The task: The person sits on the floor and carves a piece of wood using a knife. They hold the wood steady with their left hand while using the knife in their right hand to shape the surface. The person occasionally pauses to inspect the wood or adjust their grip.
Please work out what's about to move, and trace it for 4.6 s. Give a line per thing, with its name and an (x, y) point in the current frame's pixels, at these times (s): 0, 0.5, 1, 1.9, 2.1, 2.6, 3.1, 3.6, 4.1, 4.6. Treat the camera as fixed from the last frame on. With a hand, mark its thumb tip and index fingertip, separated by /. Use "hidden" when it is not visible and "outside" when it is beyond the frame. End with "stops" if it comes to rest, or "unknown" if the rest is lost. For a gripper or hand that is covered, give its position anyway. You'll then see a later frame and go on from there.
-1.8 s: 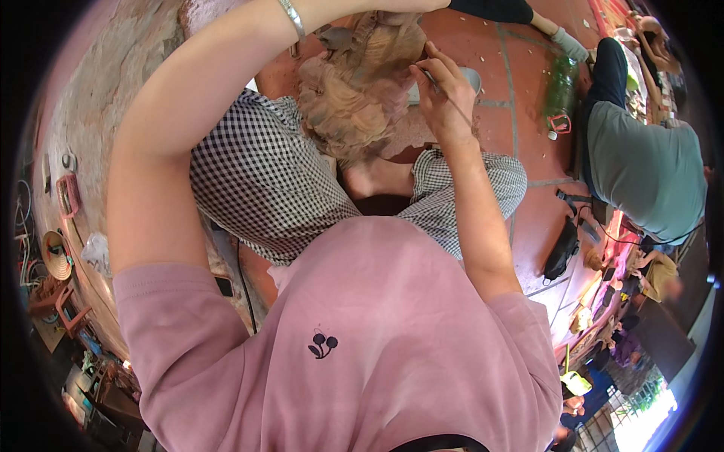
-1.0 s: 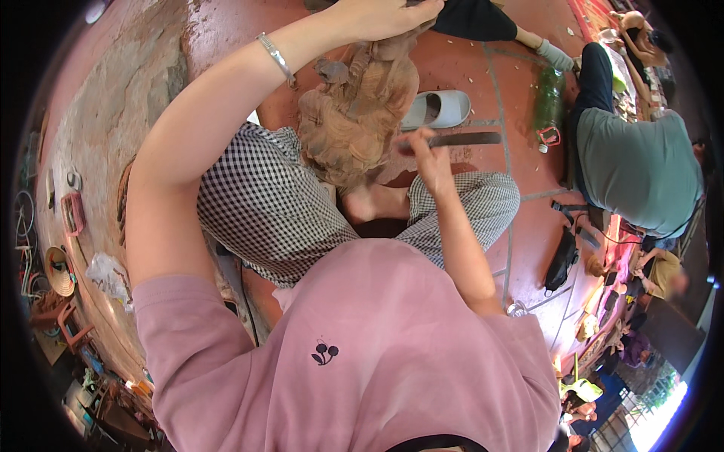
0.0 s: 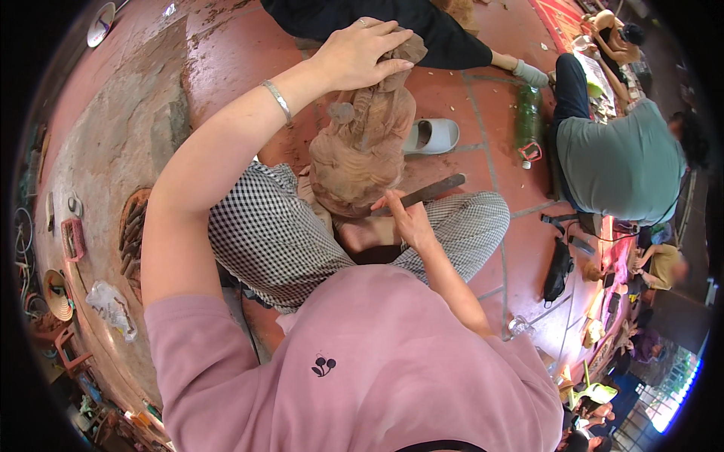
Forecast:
carved wooden statue: (364, 136) (370, 145) (380, 141) stops
dark carving knife with rounded end: (419, 195) (419, 201) (348, 120) (251, 156) (236, 153) (236, 153) hidden hidden hidden hidden
pointed steel carving knife: hidden hidden (225, 167) (225, 167) (225, 167) (229, 110) outside (452, 114) (439, 97) (448, 106)
left hand: (406, 65)/(408, 31) (436, 83)/(436, 44) (340, 154)/(347, 148) (243, 170)/(240, 169) (236, 184)/(230, 185) (215, 168)/(209, 171) (238, 28)/(235, 24) (438, 120)/(438, 120) (427, 105)/(431, 101) (424, 116)/(429, 111)
right hand: (385, 192)/(377, 209) (389, 196)/(380, 212) (347, 202)/(337, 184) (263, 253)/(260, 244) (248, 259)/(249, 250) (259, 261)/(265, 258) (385, 418)/(363, 392) (401, 427)/(374, 402) (402, 416)/(377, 391) (385, 395)/(377, 375)

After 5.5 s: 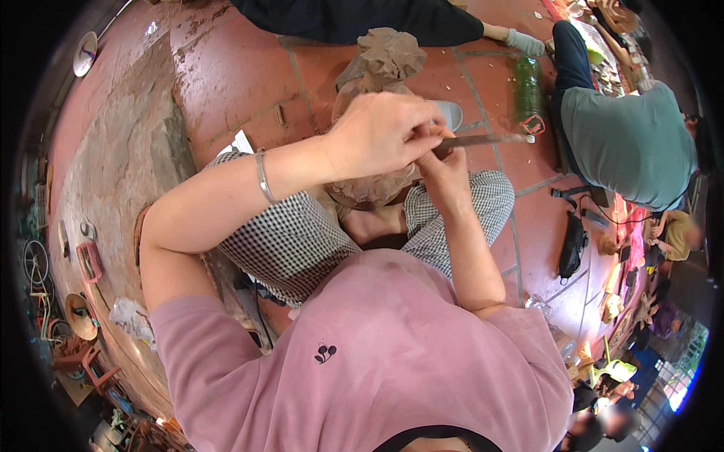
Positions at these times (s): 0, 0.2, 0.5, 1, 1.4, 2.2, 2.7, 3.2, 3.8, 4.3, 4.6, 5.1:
carved wooden statue: (371, 119) (371, 119) (371, 130) (364, 129) stops
pointed steel carving knife: (469, 140) (467, 143) (461, 126) (458, 114) (452, 121) (454, 92) (433, 108) (433, 101) (440, 95) (443, 100) (454, 95) (451, 104)
left hand: (428, 130)/(436, 116) (405, 56)/(409, 27) (401, 67)/(397, 31) (401, 76)/(399, 26) (401, 82)/(420, 36) (399, 79)/(416, 33) (389, 79)/(410, 31) stops
right hand: (414, 142)/(415, 126) (428, 128)/(426, 117) (421, 115)/(423, 108) (411, 112)/(414, 111) (406, 119)/(409, 112) (413, 108)/(413, 102) (403, 114)/(403, 103) (407, 113)/(403, 103) (407, 108)/(406, 99) (407, 113)/(406, 105) (414, 100)/(412, 99) (415, 100)/(412, 97)

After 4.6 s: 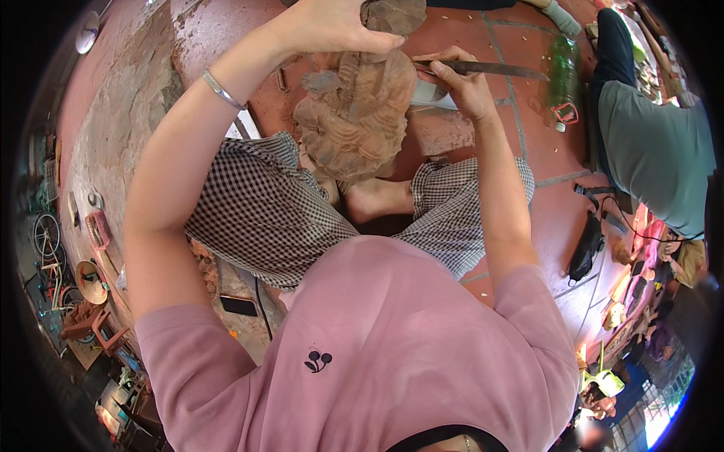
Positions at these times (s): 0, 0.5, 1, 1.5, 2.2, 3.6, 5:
carved wooden statue: (359, 99) (357, 100) (358, 107) (374, 112) (390, 117) (359, 115) (365, 108)
pointed steel carving knife: (475, 68) (471, 77) (471, 93) (481, 135) (489, 111) (458, 145) (468, 137)
left hand: (393, 44)/outside (392, 45)/outside (416, 39)/outside (423, 65)/(464, 18) (456, 75)/(490, 34) (413, 51)/(450, 2) (413, 49)/(449, 7)
right hand: (426, 70)/(423, 68) (427, 70)/(424, 66) (443, 77)/(438, 75) (450, 120)/(448, 114) (443, 116)/(445, 94) (420, 115)/(421, 105) (413, 117)/(424, 112)

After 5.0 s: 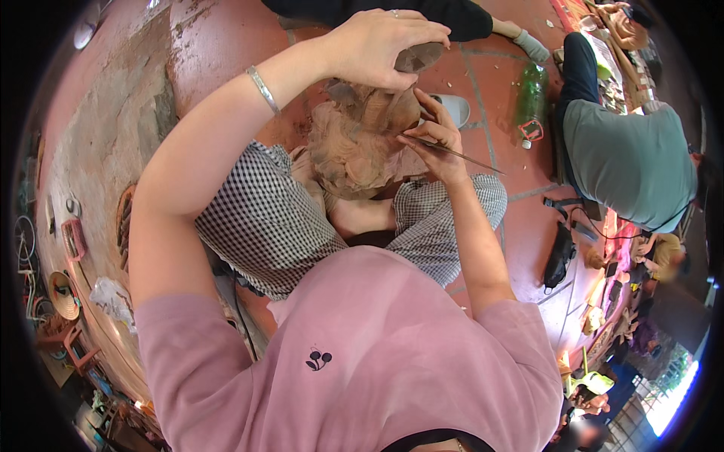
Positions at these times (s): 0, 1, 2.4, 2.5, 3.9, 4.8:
carved wooden statue: (364, 122) (380, 128) (366, 124) (365, 125) (369, 124) (382, 120)
pointed steel carving knife: (450, 151) (448, 97) (462, 105) (462, 105) (459, 117) (445, 107)
left hand: (409, 73)/(442, 38) (394, 69)/(432, 35) (397, 70)/(431, 38) stops
right hand: (402, 134)/(412, 130) (402, 120)/(413, 104) (413, 109)/(413, 101) (412, 112)/(413, 104) (424, 115)/(428, 114) (414, 114)/(412, 105)

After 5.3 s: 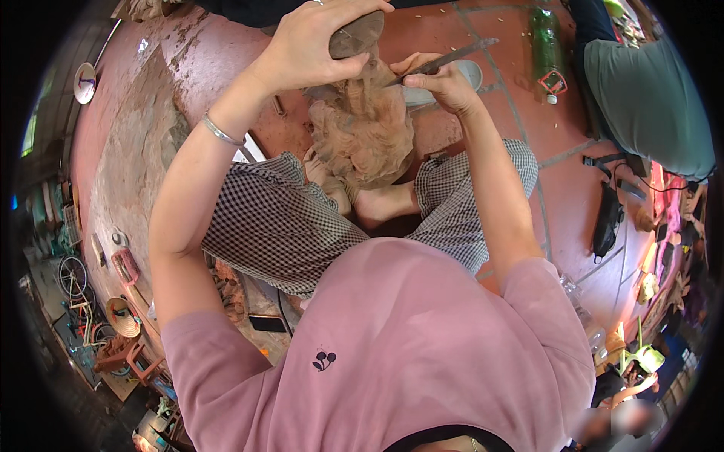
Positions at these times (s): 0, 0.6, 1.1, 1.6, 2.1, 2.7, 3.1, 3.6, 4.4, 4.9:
carved wooden statue: (361, 113) (359, 115) (358, 115) (357, 117) (356, 118) (354, 115) (357, 121) (336, 121) (326, 124) (323, 126)
pointed steel carving knife: (439, 62) (439, 78) (439, 58) (443, 68) (441, 64) (465, 72) (458, 97) (438, 110) (429, 90) (426, 130)
left hand: (365, 56)/(390, 5) (364, 56)/(391, 4) (363, 56)/(388, 3) (362, 54)/(386, 3) (364, 54)/(389, 3) (357, 62)/(390, 7) (384, 58)/(396, 3) (369, 60)/(396, 18) (368, 56)/(392, 17) (374, 59)/(394, 21)
right hand: (403, 85)/(401, 76) (404, 93)/(404, 85) (402, 83)/(399, 72) (402, 90)/(398, 77) (402, 94)/(402, 82) (427, 70)/(426, 65) (428, 92)/(425, 87) (397, 123)/(397, 115) (396, 104)/(401, 99) (378, 126)/(380, 112)

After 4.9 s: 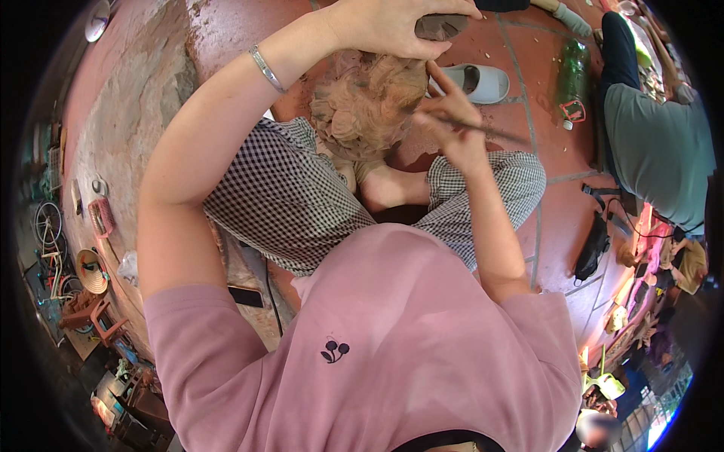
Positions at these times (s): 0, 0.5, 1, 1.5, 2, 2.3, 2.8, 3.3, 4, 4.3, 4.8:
pointed steel carving knife: (464, 124) (454, 120) (483, 109) (463, 126) (500, 121) (474, 129) (461, 113) (469, 86) (477, 107) (479, 105) (460, 107)
left hand: (442, 42)/(474, 15) (446, 40)/(478, 15) (449, 43)/(479, 17) (450, 41)/(478, 16) (458, 47)/(481, 16) (465, 47)/(477, 15) (461, 42)/(477, 15) (460, 37)/(475, 10) (456, 38)/(470, 13) stops
right hand: (417, 108)/(422, 95) (412, 109)/(417, 99) (423, 107)/(425, 95) (421, 110)/(424, 95) (450, 96)/(453, 93) (424, 111)/(431, 108) (415, 100)/(422, 87) (419, 92)/(430, 80) (419, 94)/(424, 84) (424, 94)/(427, 87) (423, 100)/(424, 91)

